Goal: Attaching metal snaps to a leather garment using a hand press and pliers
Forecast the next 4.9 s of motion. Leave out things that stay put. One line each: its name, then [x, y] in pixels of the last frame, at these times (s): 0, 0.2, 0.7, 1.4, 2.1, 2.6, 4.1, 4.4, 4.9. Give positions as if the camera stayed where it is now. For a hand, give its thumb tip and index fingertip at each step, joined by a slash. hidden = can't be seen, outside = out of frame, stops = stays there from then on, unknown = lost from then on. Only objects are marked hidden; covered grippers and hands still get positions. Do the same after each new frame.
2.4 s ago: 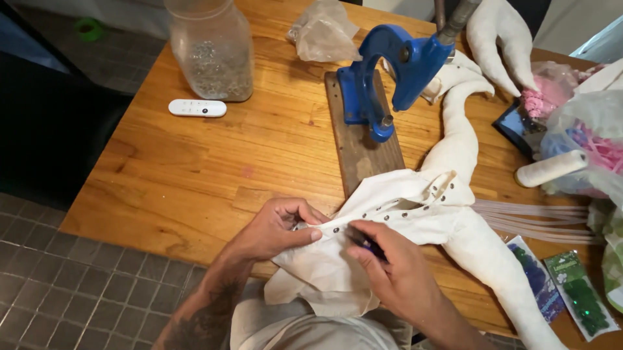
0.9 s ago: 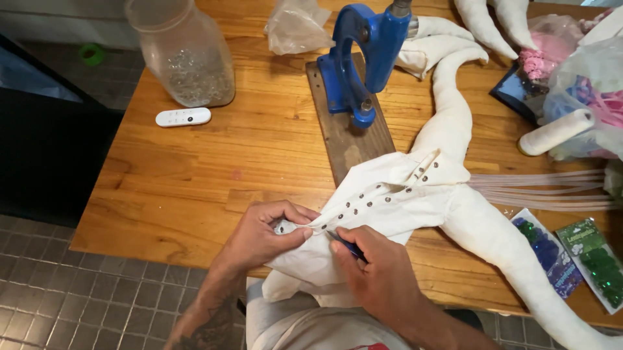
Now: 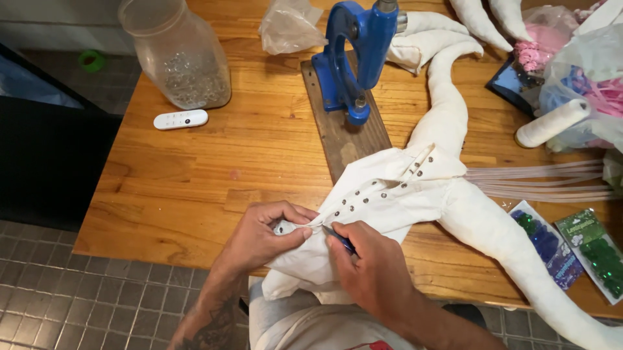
blue-handled thread snips: [342, 239] [340, 240] [338, 232] [332, 230] [335, 231] [339, 234] [353, 227] [347, 242] [350, 241]
left hand: [311, 231]/[305, 228] [309, 231]/[303, 226] [311, 230]/[307, 226] [312, 232]/[308, 228] [318, 230]/[314, 226] [322, 237]/[321, 229] [319, 219]/[321, 221] [319, 216]/[317, 224] [314, 211]/[314, 218]
right hand: [331, 242]/[335, 233] [330, 243]/[336, 234] [329, 233]/[332, 223] [328, 237]/[332, 225] [331, 234]/[335, 227] [330, 237]/[336, 222] [329, 231]/[336, 210] [348, 236]/[335, 231] [340, 251]/[345, 226]

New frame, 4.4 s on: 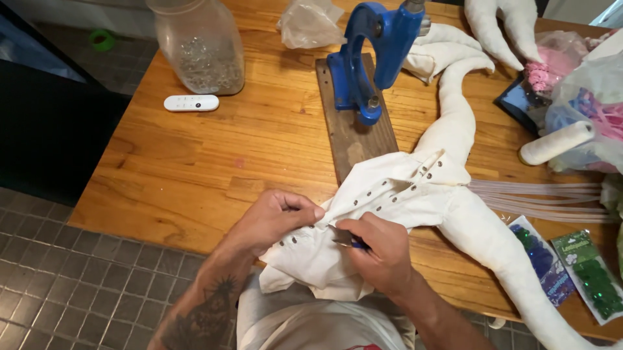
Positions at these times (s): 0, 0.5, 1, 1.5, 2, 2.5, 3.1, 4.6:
left hand: [324, 212]/[321, 220] [319, 206]/[318, 213] [317, 210]/[316, 221] [316, 213]/[317, 222] [320, 223]/[319, 221] [316, 225]/[318, 225] [314, 216]/[305, 215] [315, 219]/[305, 216]
right hand: [352, 234]/[340, 227] [343, 247]/[349, 224] [334, 238]/[338, 225] [335, 238]/[339, 228] [331, 236]/[335, 223] stops

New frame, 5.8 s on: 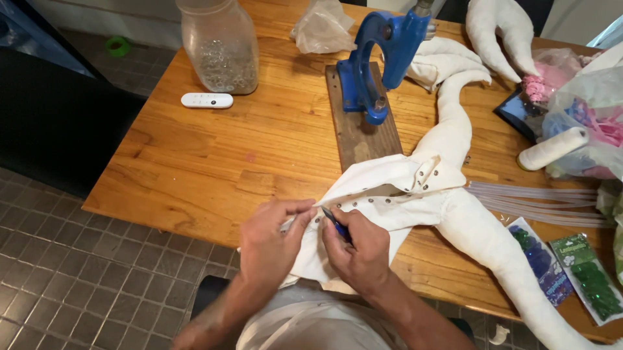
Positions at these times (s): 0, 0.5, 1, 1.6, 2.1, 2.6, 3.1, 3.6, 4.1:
white garment with metal snaps: [360, 207] [360, 206] [362, 205] [362, 206] [361, 206] [361, 205] [339, 215] [350, 226] [358, 222]
blue-handled thread snips: [337, 225] [328, 217] [331, 215] [330, 216] [339, 226] [340, 226] [355, 222] [366, 203] [389, 205]
left hand: [315, 214]/[310, 205] [318, 207]/[309, 200] [319, 206]/[311, 197] [319, 209]/[313, 199] [317, 209]/[313, 205] [319, 210]/[315, 205] [319, 206]/[314, 192] [339, 214]/[341, 205] [351, 206]/[350, 204]
right hand: [326, 223]/[334, 212] [331, 219]/[328, 229] [333, 217]/[331, 228] [333, 221]/[336, 231] [326, 225]/[331, 215] [327, 224]/[334, 215] [334, 221]/[346, 201] [350, 202]/[347, 200] [371, 200]/[379, 182]

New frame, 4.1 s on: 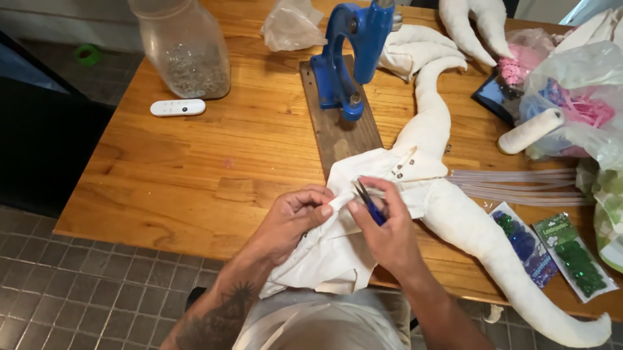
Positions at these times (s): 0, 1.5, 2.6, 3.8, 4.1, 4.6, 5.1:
white garment with metal snaps: [341, 224] [357, 214] stops
blue-handled thread snips: [370, 203] [361, 244] [361, 247] [362, 247] [360, 245] [359, 243] [363, 245]
left hand: [332, 208]/[331, 206] [342, 226]/[339, 221] [340, 227]/[337, 222] [333, 229]/[333, 224] [335, 230]/[336, 228] [336, 226]/[337, 225] [335, 225]/[336, 220]
right hand: [351, 200]/[359, 180] [349, 242]/[361, 236] [348, 243]/[363, 236] [351, 247]/[360, 233] stops

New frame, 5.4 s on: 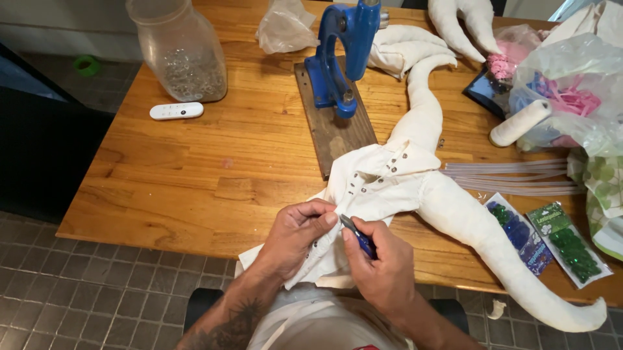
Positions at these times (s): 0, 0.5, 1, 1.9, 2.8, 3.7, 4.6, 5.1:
white garment with metal snaps: [353, 206] [355, 206] [354, 206] [355, 204] [359, 214] [348, 208] [335, 215] [326, 227]
blue-handled thread snips: [359, 236] [359, 237] [365, 233] [363, 228] [480, 131] [458, 127] [394, 152] [355, 190]
left hand: [335, 219]/[335, 212] [336, 219]/[337, 214] [333, 218]/[335, 215] [333, 218]/[335, 214] [314, 213]/[315, 211] [312, 200]/[313, 200] [318, 206]/[322, 199] [305, 225]/[311, 221]
right hand: [347, 234]/[354, 223] [345, 235]/[355, 222] [352, 236]/[361, 221] [349, 232]/[356, 214] [463, 137]/[466, 138] [448, 141]/[458, 146] [340, 166]/[349, 148] [315, 214]/[317, 206]

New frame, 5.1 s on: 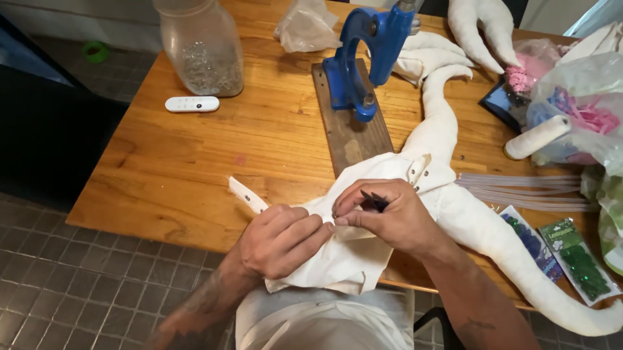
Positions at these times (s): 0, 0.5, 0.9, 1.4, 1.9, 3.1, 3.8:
blue-handled thread snips: [375, 201] [374, 224] [373, 192] [380, 184] [382, 187] [378, 195] [378, 206]
left hand: [325, 235]/[330, 231] [320, 235]/[327, 231] [336, 205]/[340, 197] [346, 207]/[348, 204] [346, 199]/[347, 200] [347, 202]/[346, 202] [349, 205]/[352, 199]
right hand: [333, 223]/[335, 215] [337, 227]/[332, 223] [342, 200]/[342, 197] [350, 201]/[350, 189] [353, 201]/[352, 184] [353, 203]/[350, 205] [350, 207]/[349, 195]

